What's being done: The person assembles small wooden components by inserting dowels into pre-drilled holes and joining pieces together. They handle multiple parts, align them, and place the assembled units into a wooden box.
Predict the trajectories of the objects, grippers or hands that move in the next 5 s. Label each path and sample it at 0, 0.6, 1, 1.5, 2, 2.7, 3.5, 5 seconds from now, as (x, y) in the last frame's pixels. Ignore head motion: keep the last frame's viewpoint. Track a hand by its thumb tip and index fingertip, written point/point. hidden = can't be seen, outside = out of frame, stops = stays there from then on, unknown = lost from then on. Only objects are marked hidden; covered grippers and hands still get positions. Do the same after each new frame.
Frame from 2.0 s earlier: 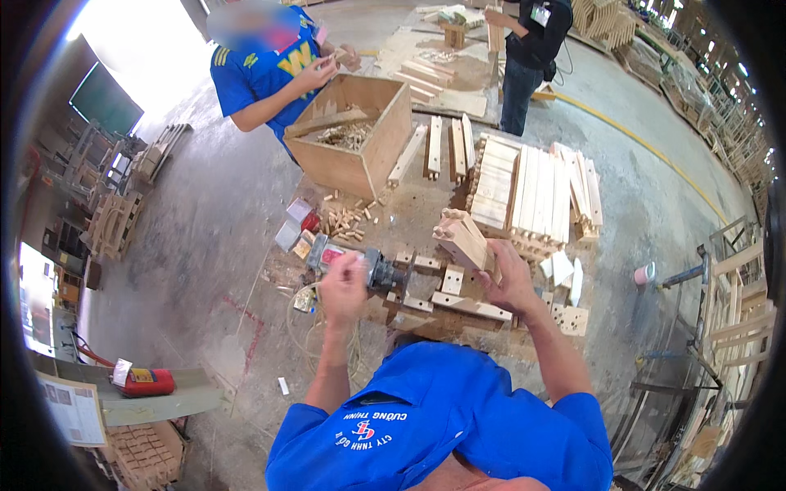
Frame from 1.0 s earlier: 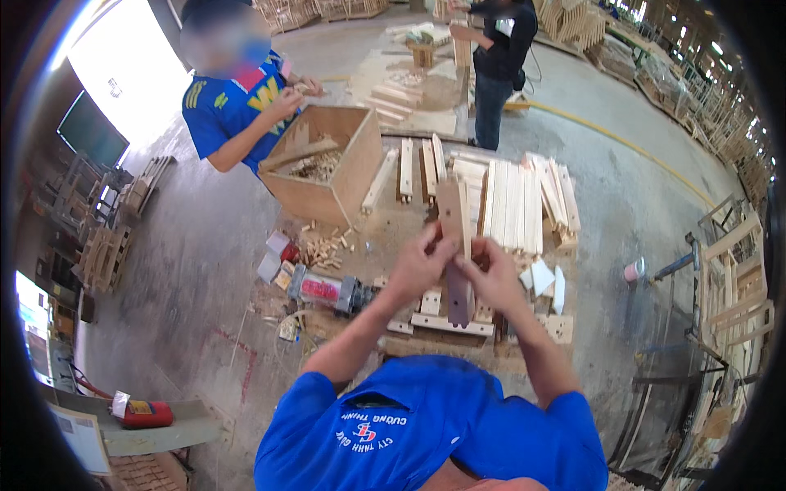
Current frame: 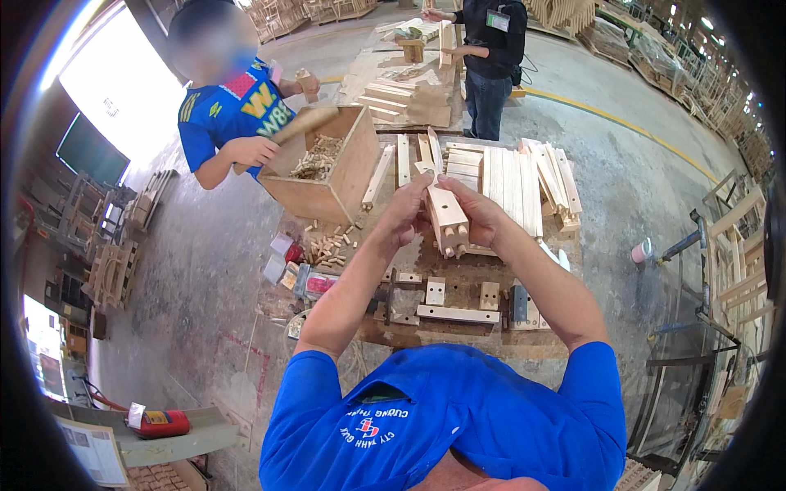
pair of doweled wooden rails: (445, 214) (395, 245) (404, 236) (413, 219) (460, 190) (460, 179) (468, 171) (455, 141)
white foam piece: (545, 249) (545, 249) (541, 257) (577, 250) (505, 225) (535, 219) (530, 208) (524, 209)
left hand: (431, 175)/(445, 189) (389, 211)/(408, 227) (396, 205)/(416, 221) (406, 190)/(422, 206) (460, 159)/(470, 173) (464, 150)/(475, 155) (471, 138)/(480, 150) (455, 107)/(455, 120)
right hand: (442, 180)/(428, 194) (504, 273)/(499, 270) (542, 278)/(549, 265) (580, 254)/(583, 250) (516, 234)/(510, 217) (544, 228)/(537, 216) (539, 215)/(537, 206) (517, 198)/(520, 197)

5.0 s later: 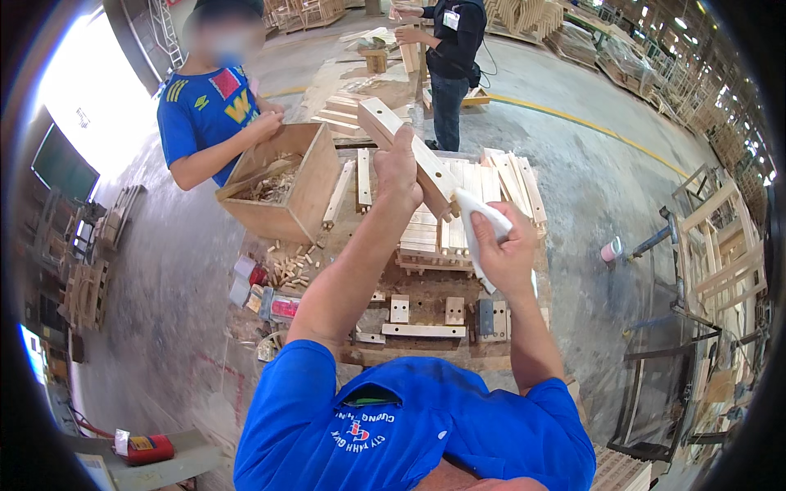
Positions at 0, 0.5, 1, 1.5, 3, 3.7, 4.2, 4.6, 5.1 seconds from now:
pair of doweled wooden rails: (409, 157) (412, 156) (404, 155) (401, 158) (390, 158) (394, 191) (434, 202) (413, 177) (431, 178)
white foam piece: (481, 228) (480, 238) (478, 227) (476, 225) (436, 202) (516, 278) stops
left hand: (408, 122)/(409, 134) (405, 122)/(409, 133) (402, 125)/(397, 134) (407, 128)/(404, 135) (382, 127)/(405, 143) (379, 165)/(402, 172) (419, 192)/(436, 191) (419, 186)/(419, 188) (435, 182)/(430, 188)
right hand: (474, 217)/(478, 215) (475, 229)/(481, 227) (481, 226)/(483, 219) (495, 230)/(489, 223) (438, 209)/(439, 194) (522, 271)/(532, 265) (430, 247)/(447, 214) (418, 236)/(434, 202) (416, 216)/(437, 195)

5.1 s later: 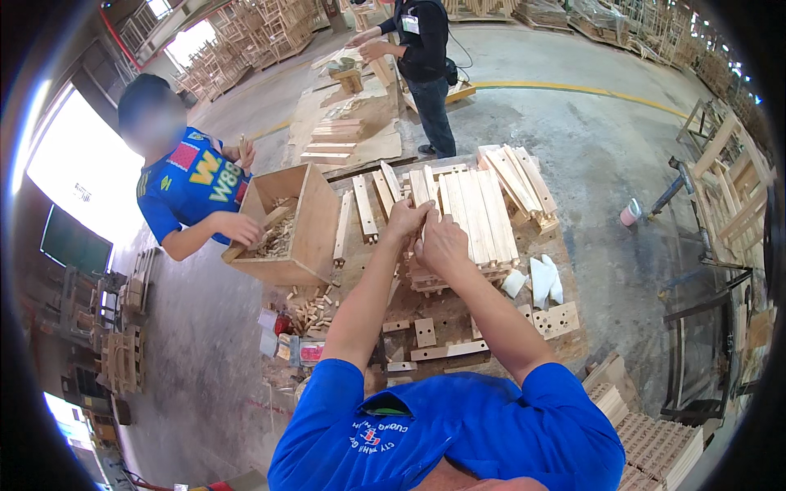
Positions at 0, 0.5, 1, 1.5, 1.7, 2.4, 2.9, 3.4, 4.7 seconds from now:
pair of doweled wooden rails: (425, 203) (439, 224) (430, 224) stops
pair of doweled wooden rails: (387, 190) (387, 190) (387, 190) (387, 190) (384, 183) (378, 216) (343, 262) (380, 294) (396, 309)
left hand: (432, 201)/(429, 207) (437, 211)/(421, 214) (430, 211)/(424, 214) (375, 219)/(369, 224) (399, 212)/(383, 212) (401, 240)/(369, 237) (373, 280)/(358, 268) (398, 302)/(387, 281) (415, 319)/(400, 293)
right hand: (419, 242)/(436, 215) (490, 225)/(507, 214) (491, 232)/(505, 227) (525, 247)/(530, 238) (535, 262)/(539, 253) (540, 261)/(542, 250) (477, 279)/(472, 263) (410, 285)/(405, 279) (429, 313)/(429, 283)

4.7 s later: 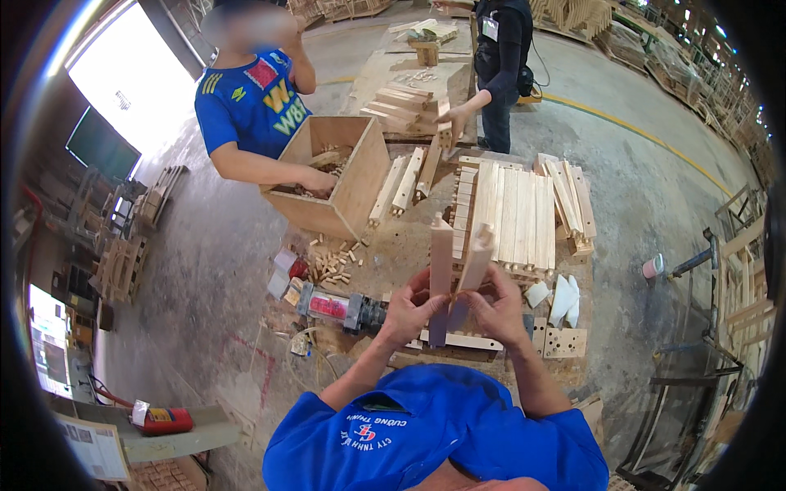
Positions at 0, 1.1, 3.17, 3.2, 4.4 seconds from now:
pair of doweled wooden rails: (456, 277) (441, 274) (460, 322) stops
left hand: (445, 297)/(437, 268) (457, 288)/(452, 267) (295, 311)/(291, 307) (293, 312)/(290, 308) (288, 320)/(286, 325)
right hand: (464, 295)/(472, 266) (466, 303)/(467, 274) (451, 342)/(457, 308) (452, 342)/(457, 308) (460, 343)/(460, 307)

